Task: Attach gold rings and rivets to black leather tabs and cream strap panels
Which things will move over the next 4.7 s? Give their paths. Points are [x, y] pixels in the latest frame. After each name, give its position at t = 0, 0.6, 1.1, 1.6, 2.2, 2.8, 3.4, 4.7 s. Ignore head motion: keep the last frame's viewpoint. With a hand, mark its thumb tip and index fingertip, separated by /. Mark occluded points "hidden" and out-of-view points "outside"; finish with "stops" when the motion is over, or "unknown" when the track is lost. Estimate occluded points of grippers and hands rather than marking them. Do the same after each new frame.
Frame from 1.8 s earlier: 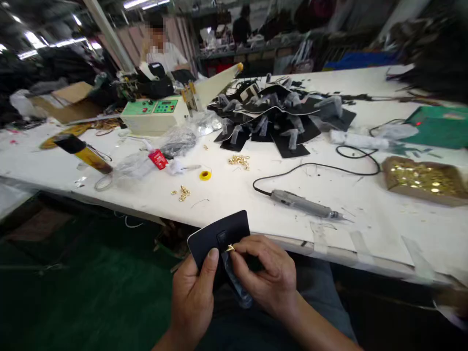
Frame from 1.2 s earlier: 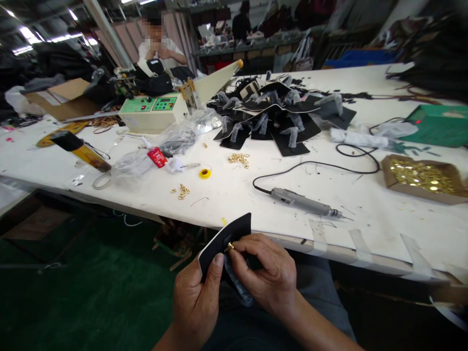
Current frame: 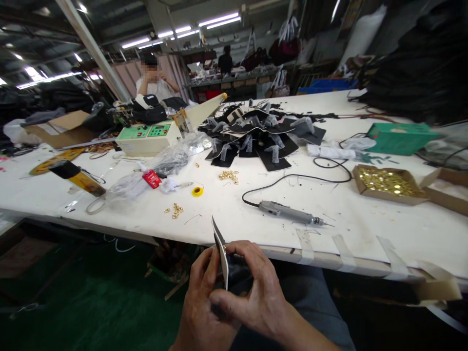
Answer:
cream and black strap panel: [222, 255] [261, 275] [263, 268] [252, 264] [250, 265] [252, 270] [251, 269] [228, 261]
left hand: [237, 292]/[221, 251] [248, 235]/[235, 211] [258, 228]/[253, 219] [251, 227]/[248, 223] [253, 228]/[253, 223] [253, 230]/[252, 226] [252, 230]/[252, 226] [216, 244]/[210, 239]
right hand: [215, 291]/[223, 256] [264, 237]/[257, 237] [266, 231]/[261, 231] [257, 227]/[256, 228] [260, 225]/[259, 225] [261, 228]/[259, 226] [260, 231]/[260, 232] [262, 229]/[258, 227]

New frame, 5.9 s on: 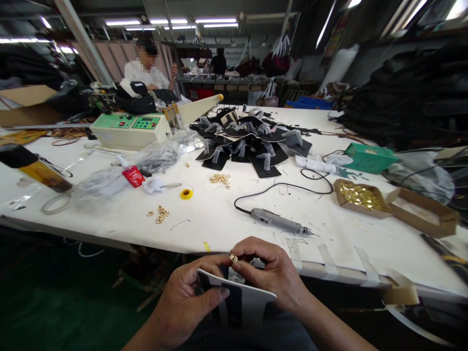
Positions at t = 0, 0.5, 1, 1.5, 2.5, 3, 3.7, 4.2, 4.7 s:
cream and black strap panel: [238, 300] [242, 307] [251, 315] [253, 321] [258, 323] [257, 325] [255, 326] [249, 286] [232, 276]
gold ring fitting: [233, 258] [237, 275] [247, 299] [249, 295] [253, 298] [255, 297] [250, 299] [250, 275] hidden
left hand: [227, 287]/[221, 289] [232, 300]/[227, 303] [231, 308]/[240, 313] [234, 310]/[242, 316] [236, 309]/[250, 315] [242, 313]/[252, 313] [240, 316]/[251, 315] [237, 281]/[245, 285] [242, 234]/[240, 228]
right hand: [233, 262]/[231, 259] [237, 281]/[240, 277] [250, 295]/[247, 302] [259, 289]/[250, 295] [261, 294]/[247, 299] [270, 314]/[253, 303] [266, 313]/[250, 306] [260, 286]/[249, 284] [249, 233]/[252, 239]

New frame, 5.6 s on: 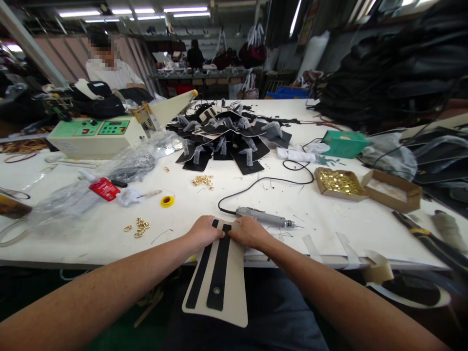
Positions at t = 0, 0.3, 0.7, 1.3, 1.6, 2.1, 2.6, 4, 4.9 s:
cream and black strap panel: [219, 271] [220, 272] [223, 272] [226, 255] [228, 253] [228, 253] [216, 273] [220, 279] [223, 272]
left hand: [223, 235]/[222, 230] [222, 235]/[221, 214] [225, 237]/[229, 232] [227, 240]/[226, 234] [226, 239]/[225, 234] [226, 240]/[226, 234] [224, 237]/[227, 232] stops
right hand: [232, 233]/[232, 234] [232, 233]/[232, 234] [230, 233]/[233, 236] [288, 227]/[287, 223] [359, 221]/[356, 219] [354, 218]/[350, 219] [350, 213]/[349, 215] [224, 230]/[226, 234] [252, 220]/[254, 211]

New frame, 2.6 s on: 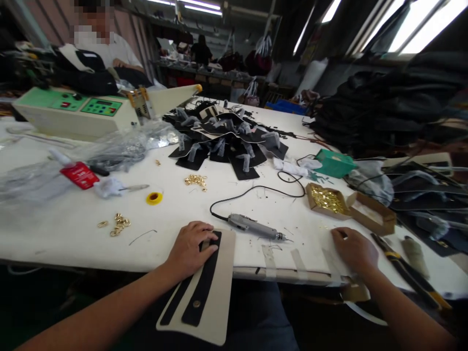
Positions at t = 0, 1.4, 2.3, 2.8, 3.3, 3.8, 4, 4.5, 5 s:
cream and black strap panel: [201, 285] [205, 293] [208, 284] [208, 285] [208, 290] stops
grey electric screwdriver: [254, 227] [254, 227] [248, 224] [259, 202] [241, 209] [237, 211] [237, 211] [232, 217] [234, 211]
right hand: [336, 231]/[334, 232] [214, 238]/[215, 242] [245, 230]/[247, 219] [258, 197]/[243, 202] [212, 212]/[218, 221] [209, 213]/[214, 223] [208, 215]/[214, 224] [202, 224]/[208, 229] [203, 221]/[210, 225]

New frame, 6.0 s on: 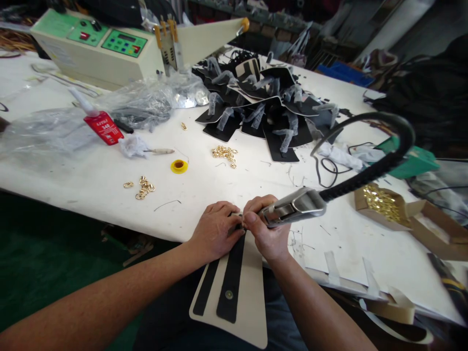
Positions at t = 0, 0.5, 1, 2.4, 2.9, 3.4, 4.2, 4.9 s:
cream and black strap panel: [231, 281] [232, 279] [234, 279] [236, 272] [244, 219] [251, 230] [241, 298] hidden
grey electric screwdriver: [287, 211] [285, 215] [278, 203] [278, 213] stops
left hand: [241, 229]/[245, 224] [242, 227]/[244, 224] [241, 227]/[244, 222] [242, 229]/[241, 204] [248, 236]/[239, 198] [250, 242]/[252, 230] [245, 265]/[246, 268] unknown
right hand: [245, 212]/[251, 216] [244, 214]/[252, 217] [238, 206]/[246, 213] [255, 224]/[253, 210] [258, 227]/[252, 216] [265, 236]/[265, 234] [268, 243]/[259, 241] [252, 239]/[250, 233]

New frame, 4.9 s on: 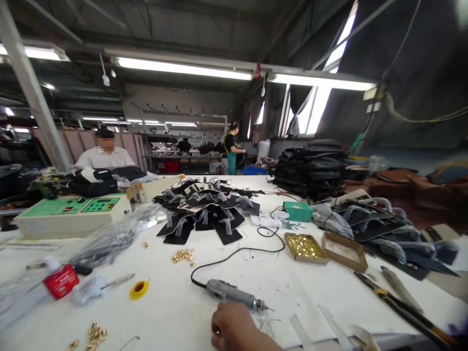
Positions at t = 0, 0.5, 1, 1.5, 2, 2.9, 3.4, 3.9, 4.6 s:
right hand: [216, 343]/[213, 336] [226, 346]/[220, 336] outside outside outside outside outside outside outside

